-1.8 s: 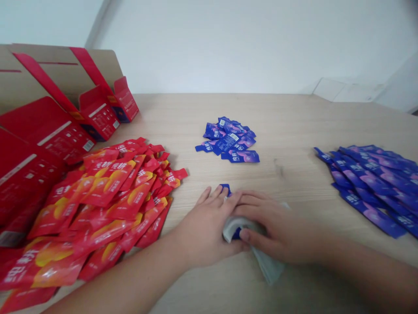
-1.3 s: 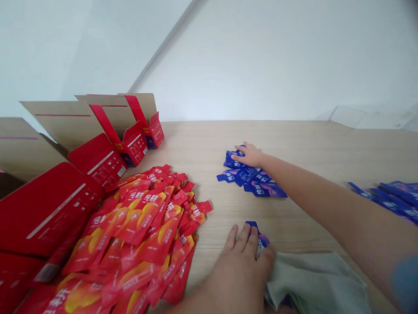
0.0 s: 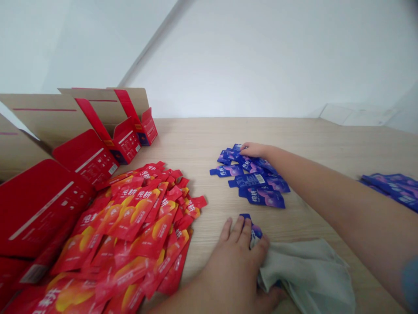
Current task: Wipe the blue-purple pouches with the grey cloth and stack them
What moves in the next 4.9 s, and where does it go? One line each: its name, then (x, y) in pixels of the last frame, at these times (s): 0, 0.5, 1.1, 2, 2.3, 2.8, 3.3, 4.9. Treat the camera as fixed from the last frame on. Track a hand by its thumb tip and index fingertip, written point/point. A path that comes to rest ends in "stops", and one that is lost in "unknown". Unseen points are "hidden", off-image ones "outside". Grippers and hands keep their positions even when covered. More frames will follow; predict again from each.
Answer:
blue-purple pouch: (240, 149) (243, 149) (261, 149) hidden hidden hidden hidden hidden
blue-purple pouch: hidden hidden (238, 150) (238, 150) (238, 150) (238, 150) (235, 150) (222, 157)
left hand: (289, 304)/(268, 238) (284, 305)/(269, 239) (287, 298)/(269, 239) (287, 297)/(269, 238) (288, 299)/(269, 238) (294, 303)/(271, 240) (302, 308)/(272, 241) (298, 306)/(274, 243)
right hand: (239, 155)/(240, 153) (238, 154)/(237, 150) (245, 135)/(249, 136) (253, 195)/(244, 184) (251, 180)/(247, 178) (239, 151)/(241, 148) (228, 146)/(231, 144) (209, 150)/(212, 148)

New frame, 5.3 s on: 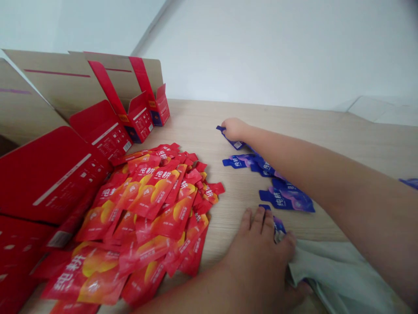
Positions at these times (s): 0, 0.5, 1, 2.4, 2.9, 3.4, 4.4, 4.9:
grey cloth: (333, 275) (333, 275) (333, 275) (333, 275) (333, 275) (333, 275) (326, 278) (334, 305)
blue-purple pouch: (278, 229) (278, 228) (277, 227) (276, 227) (278, 228) (278, 233) (287, 251) (286, 241)
blue-purple pouch: (232, 139) (254, 141) stops
left hand: (323, 299)/(295, 236) (318, 296)/(294, 234) (314, 291)/(292, 233) (310, 289)/(292, 232) (311, 289)/(292, 233) (305, 284)/(278, 212) (292, 293)/(283, 202) (292, 284)/(282, 202)
right hand: (220, 135)/(222, 134) (275, 155)/(259, 143) (268, 181)/(262, 160) (233, 170)/(232, 156) (284, 167)/(295, 146) (291, 186)/(282, 165) (297, 252)/(281, 257) (310, 272)/(295, 274)

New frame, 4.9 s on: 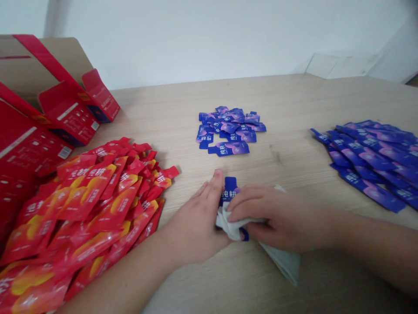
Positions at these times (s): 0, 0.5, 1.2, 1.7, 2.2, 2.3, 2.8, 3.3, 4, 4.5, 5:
grey cloth: (268, 244) (267, 204) (270, 212) (269, 248) (264, 196) (264, 191) (263, 191) (276, 251) (276, 228) (279, 230) (275, 246)
blue-purple pouch: (232, 205) (234, 213) (233, 214) (232, 208) (222, 195) (216, 190) (235, 199) (234, 223) (236, 221) (238, 224) (232, 214)
left hand: (239, 239)/(226, 172) (238, 253)/(230, 174) (237, 252)/(232, 175) (236, 248)/(231, 172) (235, 232)/(237, 223) (222, 216)/(232, 208) (226, 217)/(234, 209) (246, 271)/(235, 185) (241, 233)/(228, 185) (243, 242)/(226, 182) (246, 253)/(229, 180)
right hand: (247, 225)/(231, 231) (242, 181)/(233, 179) (240, 188)/(236, 187) (239, 232)/(231, 235) (249, 168)/(247, 161) (254, 164)/(252, 158) (256, 166)/(254, 159) (247, 235)/(239, 238) (242, 202)/(233, 199) (241, 199)/(236, 200) (237, 217)/(230, 218)

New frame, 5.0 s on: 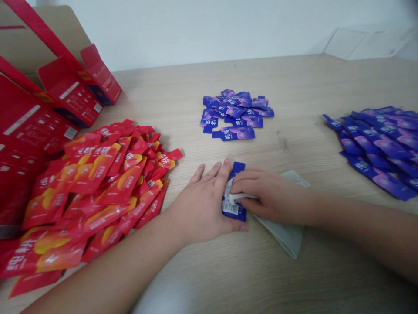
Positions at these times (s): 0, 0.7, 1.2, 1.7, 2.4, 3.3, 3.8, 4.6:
grey cloth: (276, 225) (277, 225) (275, 225) (273, 186) (271, 182) (269, 185) (268, 186) (266, 184)
blue-purple pouch: (234, 195) (236, 193) (234, 191) (238, 193) (237, 163) (391, 142) hidden hidden
left hand: (246, 231)/(233, 164) (248, 226)/(233, 165) (245, 221)/(232, 165) (249, 222)/(241, 174) (225, 182)/(235, 163) (247, 221)/(259, 198) (251, 225)/(261, 199) (254, 224)/(259, 199)
right hand: (239, 199)/(232, 199) (242, 211)/(237, 214) (244, 203)/(239, 205) (246, 159)/(243, 156) (252, 192)/(228, 163) (367, 145)/(373, 126) (275, 111)/(280, 92) (239, 115)/(234, 112)

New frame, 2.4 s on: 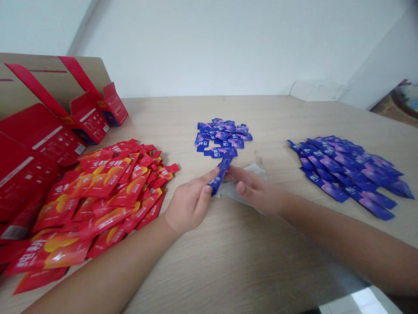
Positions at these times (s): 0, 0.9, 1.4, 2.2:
blue-purple pouch: (221, 173) (336, 161) hidden hidden
left hand: (212, 186)/(220, 173) (230, 223)/(240, 204) (233, 225)/(241, 204) (236, 224)/(240, 204)
right hand: (229, 190)/(215, 173) (321, 163)/(325, 149) (253, 136)/(256, 123) (226, 138)/(223, 135)

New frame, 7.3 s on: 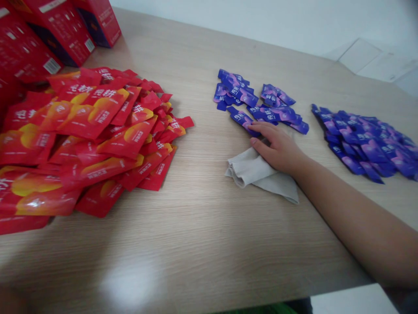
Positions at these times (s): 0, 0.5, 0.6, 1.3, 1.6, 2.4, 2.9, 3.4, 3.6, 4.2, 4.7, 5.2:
grey cloth: (261, 173) (261, 173) (261, 173) (254, 173) (279, 174) (270, 185) (274, 195) (268, 176) (268, 176) (270, 186) (271, 183) (274, 188)
blue-purple pouch: (243, 120) (243, 121) (244, 122) (235, 134) (238, 162) (236, 164) (235, 158) (240, 164) (242, 163) (241, 160) (244, 165) (239, 162)
right hand: (252, 141)/(245, 128) (252, 141)/(245, 128) (251, 141)/(244, 128) (252, 184)/(241, 179) (270, 150)/(267, 140) (244, 158)/(241, 158) (247, 180)/(242, 178) (246, 150)/(239, 146) (249, 146)/(243, 143) (253, 163)/(243, 165) (245, 156)/(236, 155) (256, 174)/(246, 173)

